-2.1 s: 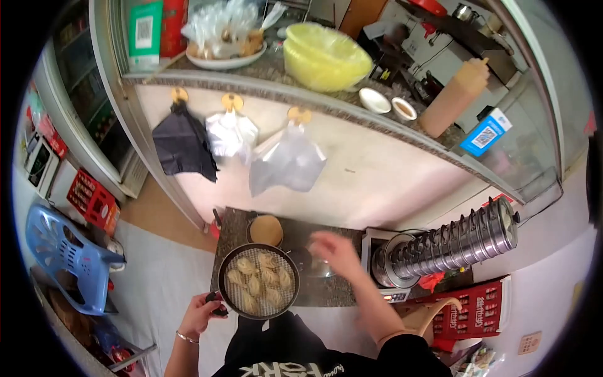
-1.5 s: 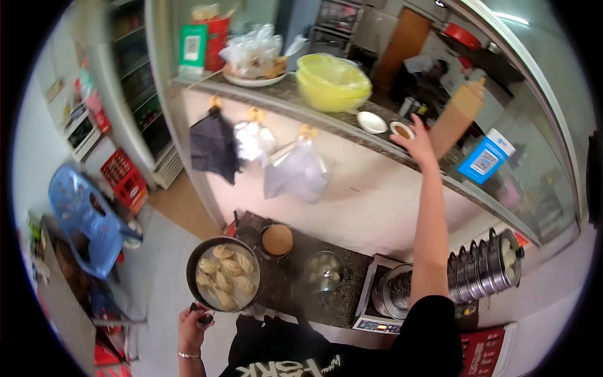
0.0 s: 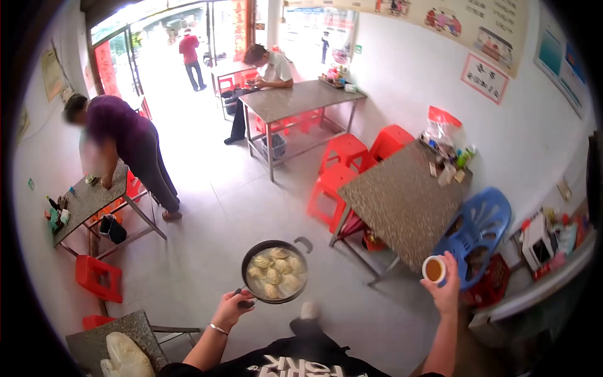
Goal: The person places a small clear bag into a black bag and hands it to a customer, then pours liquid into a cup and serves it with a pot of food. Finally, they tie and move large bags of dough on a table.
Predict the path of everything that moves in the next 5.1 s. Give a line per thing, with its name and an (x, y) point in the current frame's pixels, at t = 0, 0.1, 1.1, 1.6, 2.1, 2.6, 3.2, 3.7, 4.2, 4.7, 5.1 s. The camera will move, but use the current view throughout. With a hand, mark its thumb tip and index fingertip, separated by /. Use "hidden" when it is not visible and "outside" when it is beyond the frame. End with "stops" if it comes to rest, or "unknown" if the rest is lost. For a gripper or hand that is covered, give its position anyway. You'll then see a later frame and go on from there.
steamer pan of dumplings: (274, 271) (260, 239) (259, 104) (268, 96) (268, 95) (268, 95) (268, 95) hidden hidden hidden hidden
small white sauce cup: (434, 270) (400, 216) (294, 91) (289, 89) (287, 92) (286, 94) (286, 94) hidden hidden hidden hidden
left hand: (245, 296)/(248, 293) (235, 261)/(238, 258) (248, 102)/(249, 103) (262, 95)/(262, 95) (262, 92)/(262, 94) (253, 110)/(254, 112) (243, 130)/(245, 135) (226, 168)/(228, 169) (257, 253)/(255, 254) (363, 288)/(359, 291) (415, 334)/(412, 338)
right hand: (423, 281)/(447, 253) (392, 224)/(409, 198) (290, 89)/(294, 82) (286, 86)/(289, 81) (284, 89)/(288, 84) (285, 89)/(289, 83) (248, 110)/(250, 113) (208, 155)/(209, 158) (197, 255)/(200, 259) (314, 339)/(314, 341) (292, 370)/(292, 370)

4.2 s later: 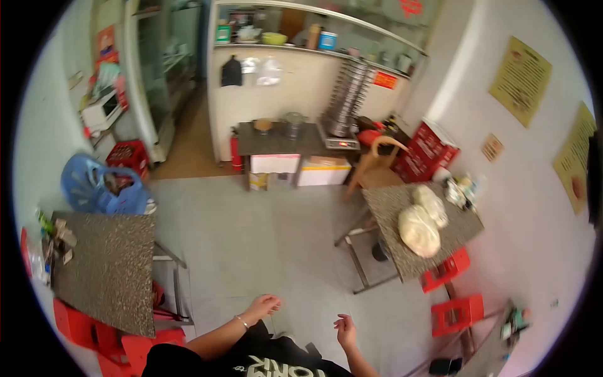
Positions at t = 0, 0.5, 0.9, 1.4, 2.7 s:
left hand: (276, 301)/(278, 304) (205, 227)/(209, 229) (209, 165)/(212, 166) (271, 147)/(274, 150) (410, 152)/(409, 154)
right hand: (341, 320)/(339, 317) (264, 215)/(265, 216) (291, 212)/(290, 213) (332, 235)/(334, 238) (382, 197)/(388, 205)

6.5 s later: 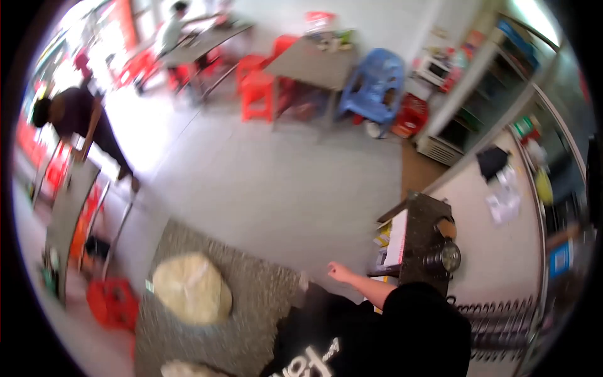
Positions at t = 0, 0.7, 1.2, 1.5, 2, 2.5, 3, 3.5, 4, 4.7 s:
clear bag of white buns: (188, 369) outside outside stops
large bag of pale yellow dough: (192, 288) (192, 288) (190, 291) (188, 297) (207, 307) (218, 299) (219, 298) (215, 311) (216, 332) (188, 341)
left hand: outside outside outside outside/(211, 375) (227, 323)/(214, 321) (221, 310)/(222, 310) (221, 332)/(221, 333) (217, 360)/(221, 365) (199, 372)/(200, 373) (144, 347)/(144, 344)
right hand: (329, 271)/(329, 262) (218, 284)/(215, 279) (182, 301)/(180, 298) (190, 310)/(195, 310) (220, 339)/(223, 337) (200, 291)/(189, 288) (216, 303)/(215, 301) (198, 287)/(204, 286) (216, 307)/(228, 310) (175, 298)/(179, 302)

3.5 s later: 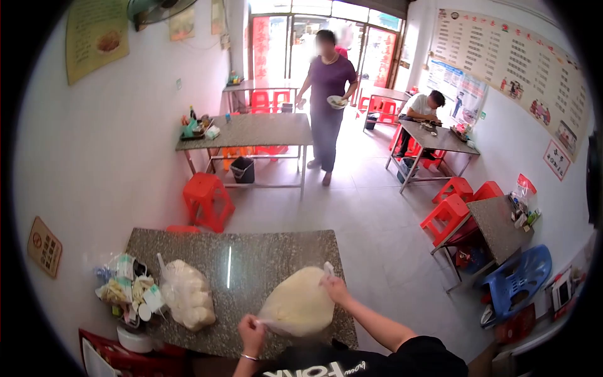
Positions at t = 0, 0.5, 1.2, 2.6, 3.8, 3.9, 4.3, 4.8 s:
large bag of pale yellow dough: (299, 303) (290, 311) (265, 292) (259, 327) (274, 289) (274, 283) stops
left hand: (264, 320)/(261, 324) (249, 309)/(247, 311) (243, 257)/(244, 255) outside outside stops
right hand: (321, 283)/(322, 286) (330, 303)/(328, 313) (319, 272)/(311, 276) (282, 314)/(277, 307) (234, 361)/(221, 349) (218, 372)/(205, 363) (162, 359)/(159, 350) (154, 342)/(155, 341)

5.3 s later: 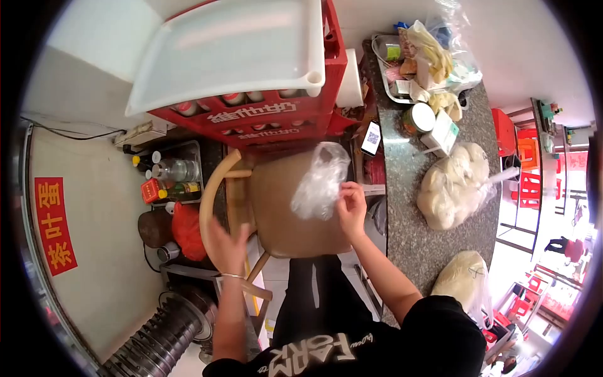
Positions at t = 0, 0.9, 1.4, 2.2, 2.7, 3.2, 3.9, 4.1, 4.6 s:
empty clear plastic bag: (319, 182) (359, 263) (384, 280) (186, 318) (297, 301) (312, 331) (310, 298) (312, 272) (290, 107)
empty clear plastic bag: hidden hidden (375, 350) outside hidden hidden hidden hidden hidden
left hand: (247, 228)/(214, 217) (254, 309)/(271, 276) (237, 363)/(259, 360) outside outside outside/(254, 357) (292, 282)/(302, 271) (301, 274)/(301, 261) (256, 253)/(253, 240)
right hand: (339, 198)/(341, 195) (463, 290)/(455, 277) (500, 297)/(480, 266) outside (354, 286)/(327, 268) (335, 323)/(323, 315) (331, 336)/(322, 315) (327, 292)/(321, 274) (291, 130)/(301, 100)

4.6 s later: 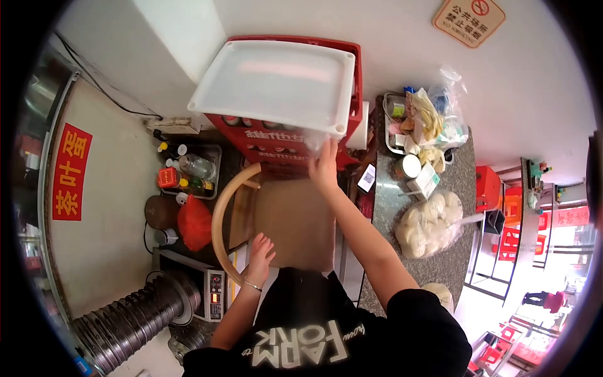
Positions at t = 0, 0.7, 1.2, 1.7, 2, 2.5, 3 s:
empty clear plastic bag: (318, 141) (320, 134) (321, 129) (321, 129) (321, 129) hidden hidden
left hand: (266, 243)/(263, 235) (256, 259)/(257, 255) (262, 302)/(262, 297) (279, 322)/(278, 312) (272, 333)/(271, 325) (302, 358)/(300, 352) outside
right hand: (315, 158)/(327, 139) (295, 132)/(310, 113) (319, 288)/(312, 283) (319, 321)/(323, 312) (301, 359)/(303, 350) outside outside

